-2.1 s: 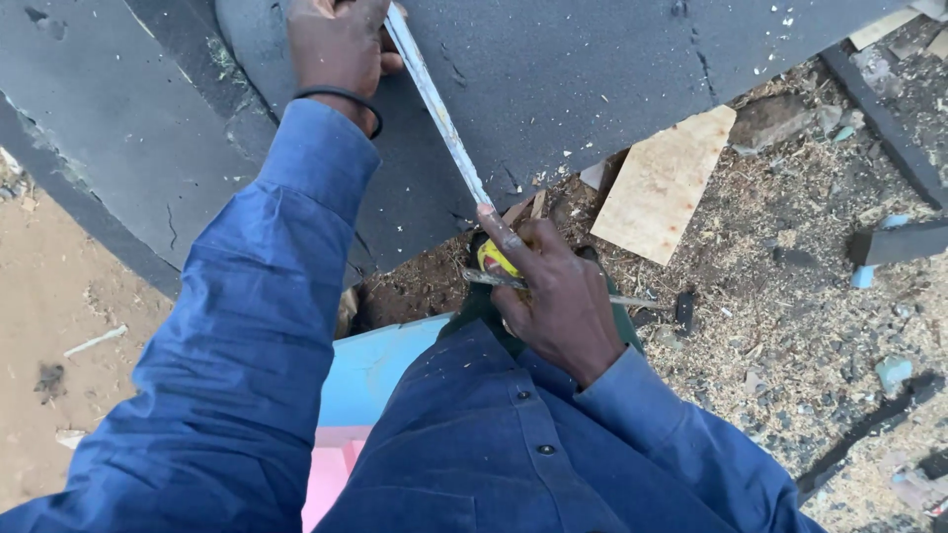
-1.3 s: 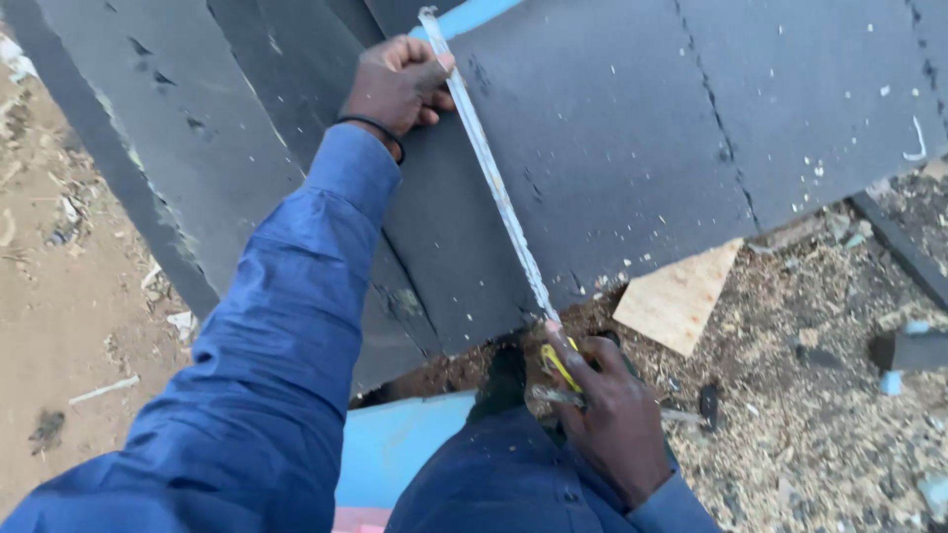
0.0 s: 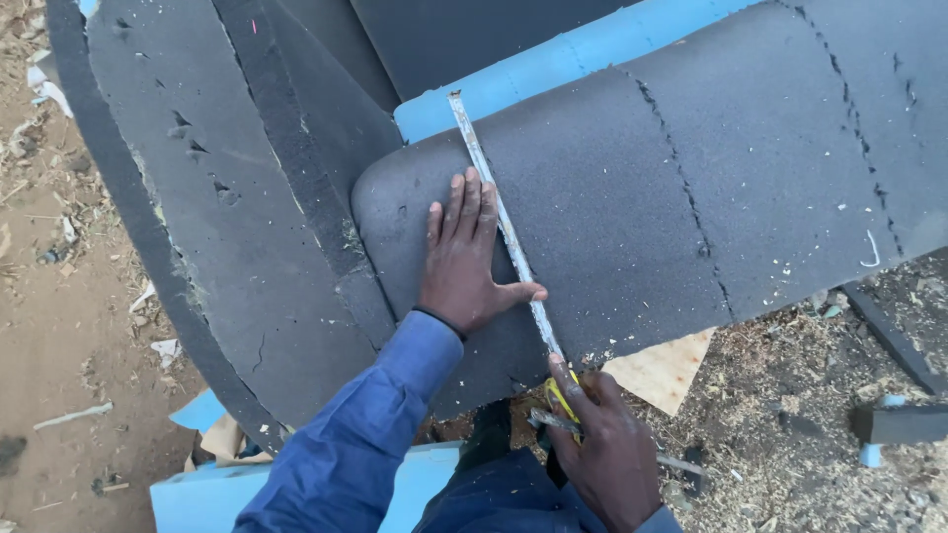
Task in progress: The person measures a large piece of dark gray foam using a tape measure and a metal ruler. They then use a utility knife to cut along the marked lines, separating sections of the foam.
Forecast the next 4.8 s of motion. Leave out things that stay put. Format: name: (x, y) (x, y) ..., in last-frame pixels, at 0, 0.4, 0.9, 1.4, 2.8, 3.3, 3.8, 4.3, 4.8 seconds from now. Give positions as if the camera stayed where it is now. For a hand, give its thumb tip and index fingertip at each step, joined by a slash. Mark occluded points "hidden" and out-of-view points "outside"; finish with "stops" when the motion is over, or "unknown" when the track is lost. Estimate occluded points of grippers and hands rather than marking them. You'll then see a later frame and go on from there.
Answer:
long thin metal knife blade: (616, 443) (624, 444) (641, 443) (637, 448) (677, 314) (624, 251) (589, 233) (584, 237) (572, 242)
left hand: (551, 293)/(490, 184) (551, 306)/(491, 183) (553, 310)/(491, 185) stops
right hand: (552, 424)/(552, 358) (552, 423)/(552, 359) (561, 403)/(577, 362) (563, 428)/(559, 360) (602, 288)/(586, 286) (545, 194)/(542, 188) (513, 178)/(506, 172) (511, 181)/(503, 167) (499, 189)/(490, 179)

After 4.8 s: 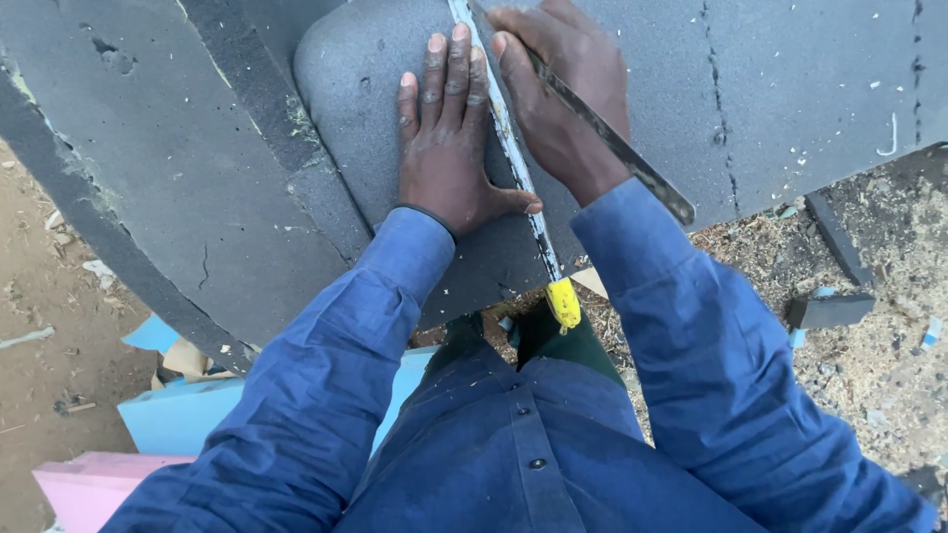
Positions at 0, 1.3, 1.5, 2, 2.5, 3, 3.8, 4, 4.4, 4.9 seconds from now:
yellow tape measure: (563, 303) (564, 304) (563, 304) (563, 302) (563, 303) (560, 306) (567, 301) (569, 298) (569, 294) (565, 269)
long thin metal knife blade: (587, 116) (653, 271) (612, 142) (587, 159) (641, 344) (680, 422) (749, 167) (788, 77) outside outside
left hand: (540, 211)/(479, 50) (541, 217)/(477, 52) (540, 213)/(476, 47) (540, 215)/(475, 50) (539, 212)/(477, 53) (539, 212)/(472, 52) (510, 117)/outside (504, 119)/outside (510, 132)/outside (515, 138)/outside
right hand: (498, 37)/(483, 25) (574, 175)/(567, 141) (540, 60)/(535, 28) (523, 84)/(511, 46) (580, 273)/(568, 231) (626, 371)/(611, 344) (649, 113)/(625, 107) (668, 32)/(637, 29) outside outside

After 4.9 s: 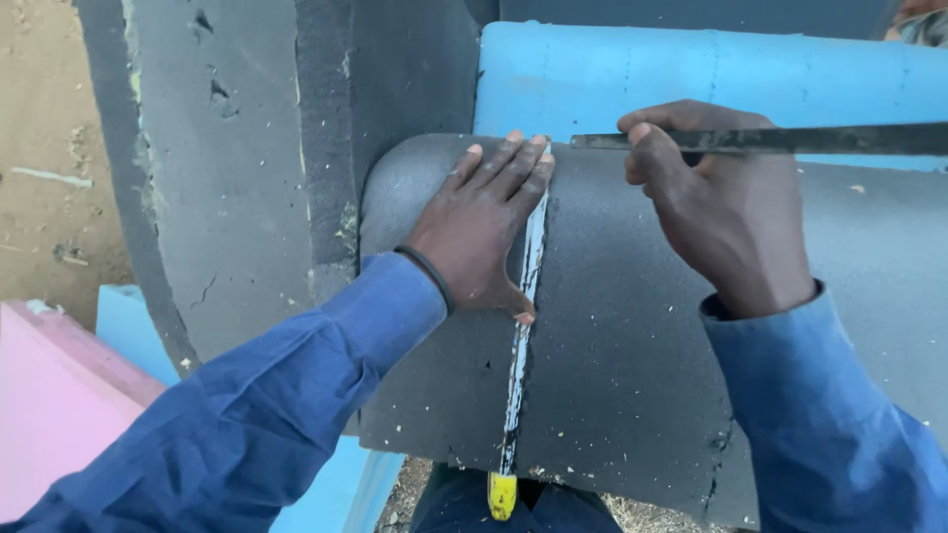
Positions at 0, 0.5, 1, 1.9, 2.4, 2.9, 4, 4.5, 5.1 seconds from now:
yellow tape measure: (502, 495) (502, 465) (495, 474) (499, 498) hidden hidden (485, 487) stops
long thin metal knife blade: (758, 141) (758, 140) (757, 183) (602, 498) outside outside (529, 470) outside outside
right hand: (633, 124)/(623, 148) (616, 109)/(595, 118) (587, 130)/(572, 140) (555, 391)/(558, 339) (523, 450)/(529, 405) outside (495, 480)/(511, 477) outside outside

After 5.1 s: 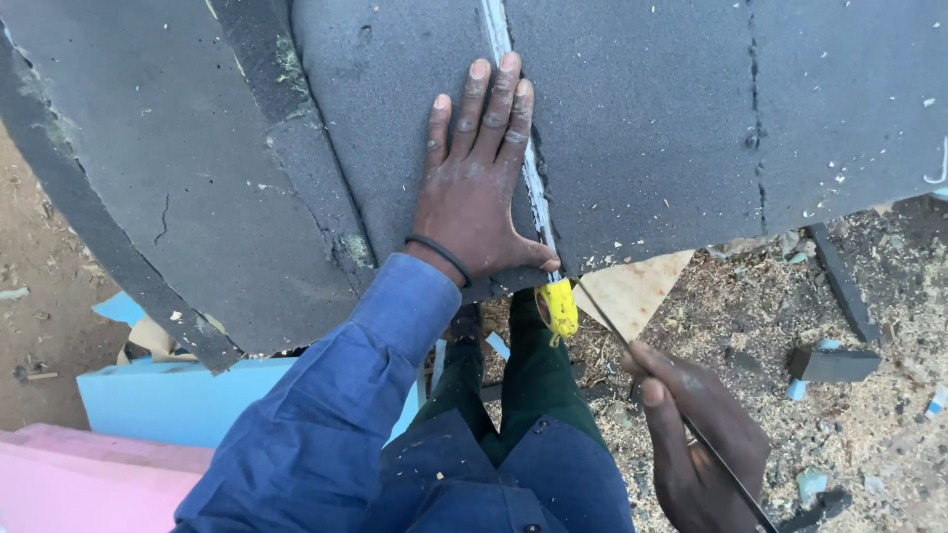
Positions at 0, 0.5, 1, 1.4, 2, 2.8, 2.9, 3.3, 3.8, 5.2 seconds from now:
yellow tape measure: (557, 308) (563, 306) (584, 336) (739, 308) (807, 233) (795, 190) (789, 186) (793, 184) (782, 265) (774, 257)
long thin metal knife blade: (680, 412) (629, 382) (591, 360) (734, 325) (858, 247) (844, 188) (849, 181) (838, 185) (806, 282) outside
left hand: (559, 266)/(528, 86) (560, 199)/(504, 103) (566, 171)/(541, 124) (724, 86)/(693, 41) (773, 74)/(752, 64) outside outside (773, 11)/outside (746, 80)/outside (739, 122)/outside
right hand: (648, 385)/(641, 345) (592, 332)/(605, 304) (569, 354)/(599, 303) (720, 332)/(750, 274) (803, 252)/(836, 174) (797, 202)/(815, 107) (803, 194)/(818, 99) (790, 192)/(803, 105) (746, 281)/(762, 208) outside

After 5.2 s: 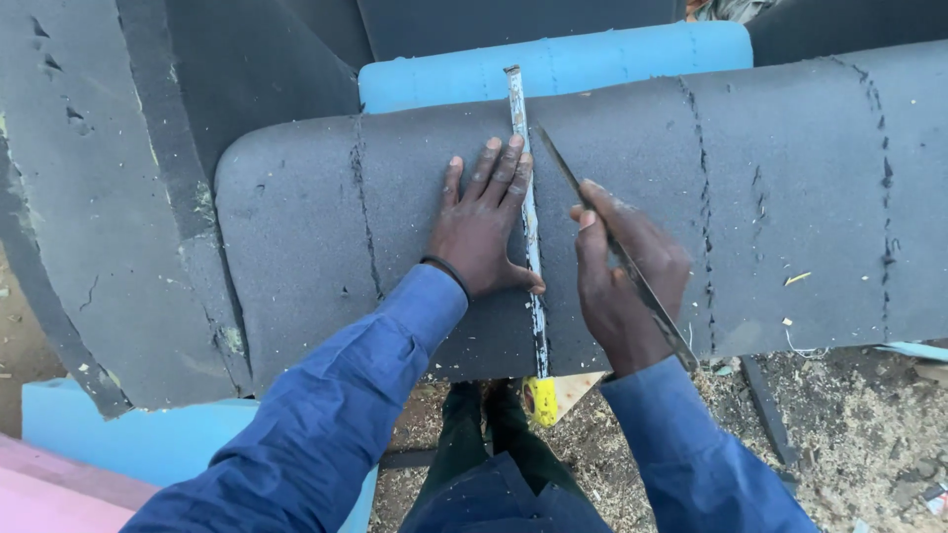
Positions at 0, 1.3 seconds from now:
long thin metal knife blade: (615, 246) (609, 356)
right hand: (592, 214)/(583, 185) (589, 320)/(584, 289)

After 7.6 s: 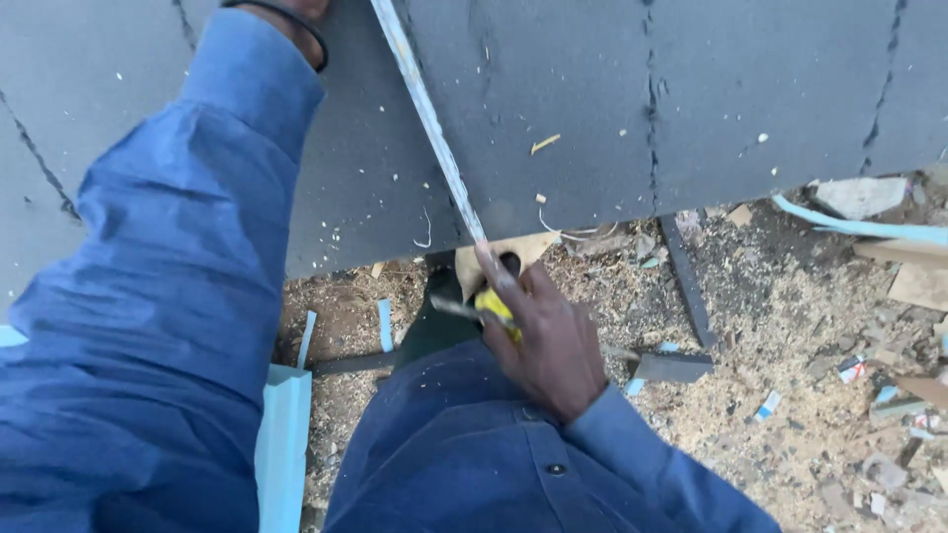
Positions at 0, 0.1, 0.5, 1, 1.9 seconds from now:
yellow tape measure: (493, 308) (509, 329) (516, 319) (453, 290) (445, 258)
long thin metal knife blade: (533, 329) (539, 356) (552, 349) (489, 314) (489, 299)
right hand: (490, 317)/(479, 258) (503, 337)/(501, 279) (515, 337)/(520, 272) (443, 297)/(451, 231) (455, 267)/(459, 214)

